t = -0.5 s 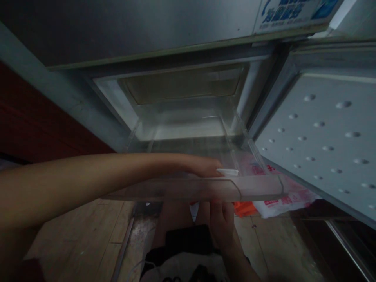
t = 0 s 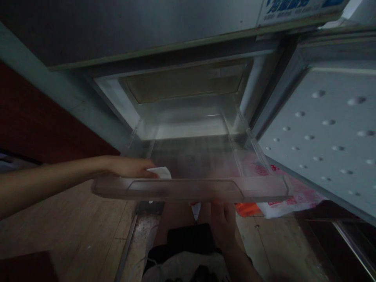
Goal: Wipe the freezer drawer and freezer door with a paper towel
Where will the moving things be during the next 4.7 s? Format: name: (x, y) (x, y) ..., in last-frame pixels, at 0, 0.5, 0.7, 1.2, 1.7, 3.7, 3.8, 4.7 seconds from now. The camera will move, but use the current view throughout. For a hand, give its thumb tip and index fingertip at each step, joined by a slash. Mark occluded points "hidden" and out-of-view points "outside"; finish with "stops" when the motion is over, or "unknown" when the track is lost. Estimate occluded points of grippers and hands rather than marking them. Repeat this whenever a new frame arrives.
white paper towel: (223, 175) (218, 175) (232, 174) (158, 175) (199, 175) (153, 173) hidden hidden
right hand: (211, 197)/(196, 204) (213, 198)/(200, 206) (214, 198)/(201, 208) (209, 199)/(201, 210) (214, 196)/(202, 207) (212, 197)/(205, 209) (212, 197)/(206, 212) (212, 196)/(196, 205)

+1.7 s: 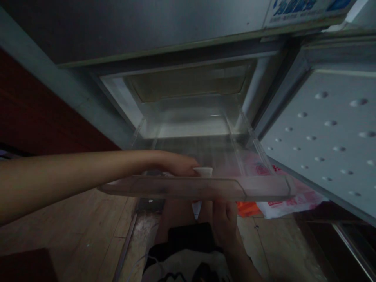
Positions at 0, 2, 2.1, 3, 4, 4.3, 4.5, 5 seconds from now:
white paper towel: (201, 173) (156, 170) hidden hidden (210, 164) (152, 164) (152, 166) (262, 172)
left hand: (204, 180)/(201, 190) (163, 175)/(159, 183) unknown
right hand: (217, 194)/(204, 205) (215, 194)/(208, 207) (215, 195)/(209, 210) (215, 194)/(199, 203) (219, 198)/(198, 201) (220, 199)/(198, 198) (219, 200)/(198, 198) (220, 201)/(200, 201)

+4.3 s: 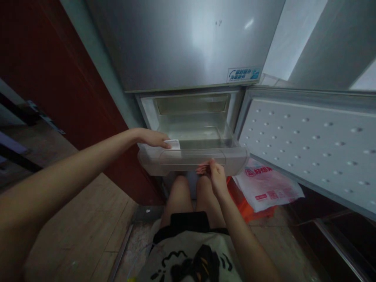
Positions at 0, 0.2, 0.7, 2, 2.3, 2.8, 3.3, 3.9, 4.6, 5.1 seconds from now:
white paper towel: (171, 146) (171, 146) (235, 149) (130, 137) (125, 147) (115, 152) (142, 147) (142, 147) (145, 149) (189, 147)
left hand: (169, 148)/(167, 151) (172, 148)/(171, 153) (231, 147)/(227, 152) (128, 139)/(133, 141) (123, 155)/(127, 154) (107, 156)/(106, 150) (145, 160)/(153, 142) (149, 157)/(154, 138) (152, 157)/(157, 140) (195, 155)/(204, 139)
right hand: (211, 159)/(199, 167) (211, 159)/(199, 167) (211, 159)/(200, 168) (207, 148)/(197, 151) (209, 146)/(200, 150) (208, 145)/(199, 149) (207, 145)/(199, 149) (208, 146)/(200, 148) (237, 164)/(239, 159) (224, 165)/(235, 155)

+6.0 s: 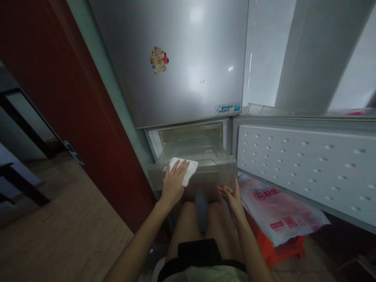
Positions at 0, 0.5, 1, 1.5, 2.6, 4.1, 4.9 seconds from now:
white paper towel: (183, 170) (160, 171) (225, 166) (188, 169) (228, 164) (226, 166) (156, 169)
left hand: (179, 180)/(189, 164) (161, 181)/(171, 165) (233, 174)/(240, 161) (188, 179)/(200, 163) (236, 169)/(241, 159) (234, 173)/(240, 161) (159, 181)/(166, 163)

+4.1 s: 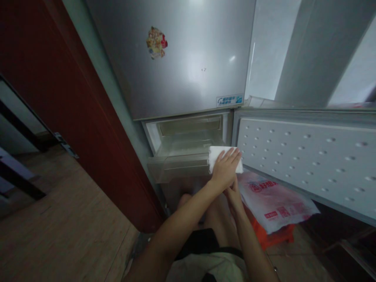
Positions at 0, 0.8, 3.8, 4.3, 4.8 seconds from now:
white paper towel: (226, 159) (154, 163) (151, 162) (206, 160) (212, 159)
left hand: (234, 166)/(240, 155) (157, 174)/(164, 156) (154, 170)/(160, 158) (210, 169)/(220, 154) (216, 168)/(229, 157)

